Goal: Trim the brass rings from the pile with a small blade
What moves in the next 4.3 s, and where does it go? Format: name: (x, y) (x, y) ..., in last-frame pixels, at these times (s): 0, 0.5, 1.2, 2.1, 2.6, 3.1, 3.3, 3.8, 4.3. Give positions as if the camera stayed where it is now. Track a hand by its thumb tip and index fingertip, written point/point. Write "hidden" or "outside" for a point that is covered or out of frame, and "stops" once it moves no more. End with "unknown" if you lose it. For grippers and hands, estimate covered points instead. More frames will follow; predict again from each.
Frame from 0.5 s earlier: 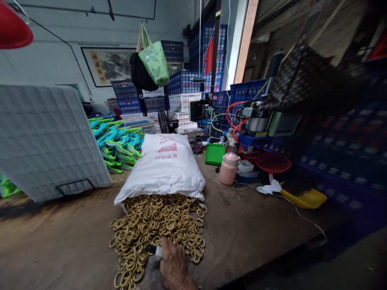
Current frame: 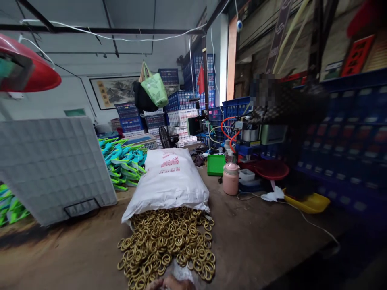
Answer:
small blade with white handle: (167, 282) outside outside outside outside (168, 282) (174, 278) outside outside

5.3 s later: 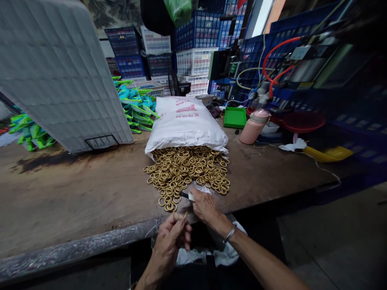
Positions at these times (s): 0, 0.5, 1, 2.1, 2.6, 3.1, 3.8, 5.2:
small blade with white handle: (189, 197) (179, 193) (185, 190) (197, 202) (198, 202) (193, 200) (181, 194) (194, 200)
brass ring: (185, 216) (176, 229) hidden hidden hidden hidden hidden hidden
brass ring: hidden hidden hidden (188, 208) (188, 209) (189, 213) (175, 237) hidden
left hand: (184, 218)/(186, 224) (176, 216)/(179, 222) (178, 213)/(179, 219) (192, 211)/(192, 213) (186, 209)/(187, 214) (188, 214)/(188, 222) (177, 213)/(178, 225) (185, 205)/(186, 216)
right hand: (197, 203)/(191, 198) (184, 196)/(180, 191) (187, 193)/(184, 192) (190, 204)/(195, 211) (192, 201)/(194, 209) (200, 207)/(195, 203) (184, 197)/(182, 190) (185, 199)/(189, 206)

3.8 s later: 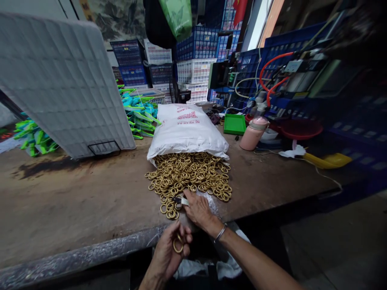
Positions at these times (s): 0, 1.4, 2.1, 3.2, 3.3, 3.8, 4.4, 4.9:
small blade with white handle: (183, 201) (197, 208) (188, 214) (186, 200) (188, 199) (202, 199) (195, 208) (191, 212)
left hand: (180, 221)/(181, 233) (188, 212)/(188, 224) (184, 213)/(184, 222) (178, 215)/(181, 219) (179, 214)/(180, 218) (185, 208)/(186, 210) (186, 211)/(188, 223) (183, 208)/(184, 218)
right hand: (186, 204)/(184, 196) (188, 206)/(192, 214) (198, 217)/(191, 211) (196, 200)/(191, 198) (196, 200)/(191, 197) (192, 208)/(193, 210) (187, 206)/(191, 214) (196, 219)/(191, 219)

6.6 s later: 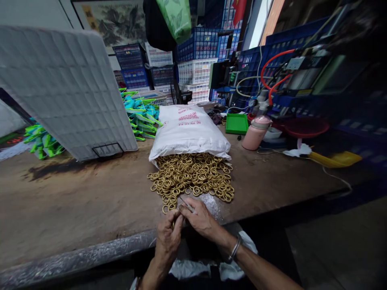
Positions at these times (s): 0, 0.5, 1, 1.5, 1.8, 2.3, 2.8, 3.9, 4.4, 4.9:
small blade with white handle: (188, 205) (191, 204) (185, 214) (188, 201) (182, 206) (190, 207) (188, 208) (187, 205) (180, 206) (191, 202)
bunch of brass rings: hidden hidden hidden (166, 242) (161, 236) (169, 233) hidden (163, 239) (156, 239) (175, 234)
left hand: (185, 216)/(185, 212) (184, 215)/(183, 222) (179, 212)/(179, 217) (169, 219)/(169, 227) (162, 216)/(165, 218) (170, 214)/(172, 215) (182, 216)/(183, 219) (166, 221)/(167, 229) (159, 222)/(162, 220) (179, 215)/(178, 220)
right hand: (181, 206)/(187, 214) (182, 205)/(185, 214) (192, 221)/(185, 218) (194, 208)/(189, 204) (186, 209)/(183, 206) (183, 206)/(185, 209) (181, 208)/(186, 216) (193, 213)/(188, 210) (186, 211)/(183, 204) (198, 207)/(194, 203)

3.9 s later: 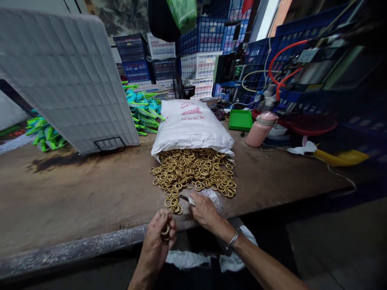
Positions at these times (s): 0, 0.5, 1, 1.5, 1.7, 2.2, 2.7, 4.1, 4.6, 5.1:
small blade with white handle: (189, 200) (182, 200) (193, 197) (196, 200) (199, 194) (200, 191) (193, 199) (185, 188) (199, 182) (204, 186)
bunch of brass rings: (166, 231) (159, 231) (177, 227) hidden hidden hidden hidden hidden hidden hidden
brass ring: hidden hidden (193, 203) (190, 203) (190, 202) (191, 198) (189, 195) hidden hidden hidden
left hand: (169, 214)/(170, 221) (161, 214)/(164, 213) (181, 209)/(181, 213) (189, 202)/(191, 209) (192, 202)/(193, 209) (191, 198)/(191, 204) (190, 194)/(187, 202) (198, 228)/(201, 231) (208, 240)/(207, 249) (194, 207)/(192, 196)
right hand: (195, 207)/(190, 204) (188, 205)/(185, 198) (199, 201)/(195, 198) (197, 202)/(193, 201) (194, 195)/(194, 201) (193, 190)/(194, 198) (202, 207)/(193, 202) (188, 192)/(183, 190) (194, 181)/(193, 187) (196, 189)/(200, 195)

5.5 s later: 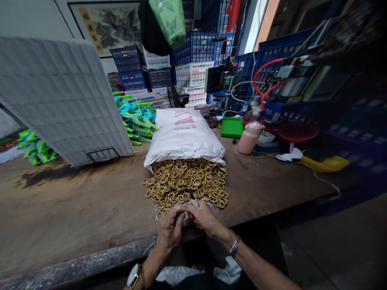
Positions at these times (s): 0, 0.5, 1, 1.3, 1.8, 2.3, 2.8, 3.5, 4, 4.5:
small blade with white handle: (193, 201) (189, 203) (190, 205) (183, 216) (183, 216) (182, 204) (180, 203) (190, 201) (187, 203) (185, 204)
brass ring: (185, 209) (181, 213) (179, 214) (176, 215) (175, 215) (174, 221) (168, 229) hidden hidden hidden
left hand: (185, 215)/(186, 213) (180, 211)/(182, 216) (177, 215)/(179, 220) (175, 214)/(177, 219) (175, 214)/(177, 220) (173, 217)/(177, 222) (168, 214)/(170, 221) (176, 210)/(175, 216) (177, 213)/(176, 221) (174, 212)/(175, 221)
right hand: (186, 206)/(190, 211) (182, 207)/(183, 214) (184, 208)/(184, 216) (191, 222)/(184, 220) (190, 220)/(184, 218) (190, 209)/(184, 203) (189, 205)/(184, 202) (179, 208)/(184, 213) (178, 208)/(182, 213) (178, 207)/(180, 212)

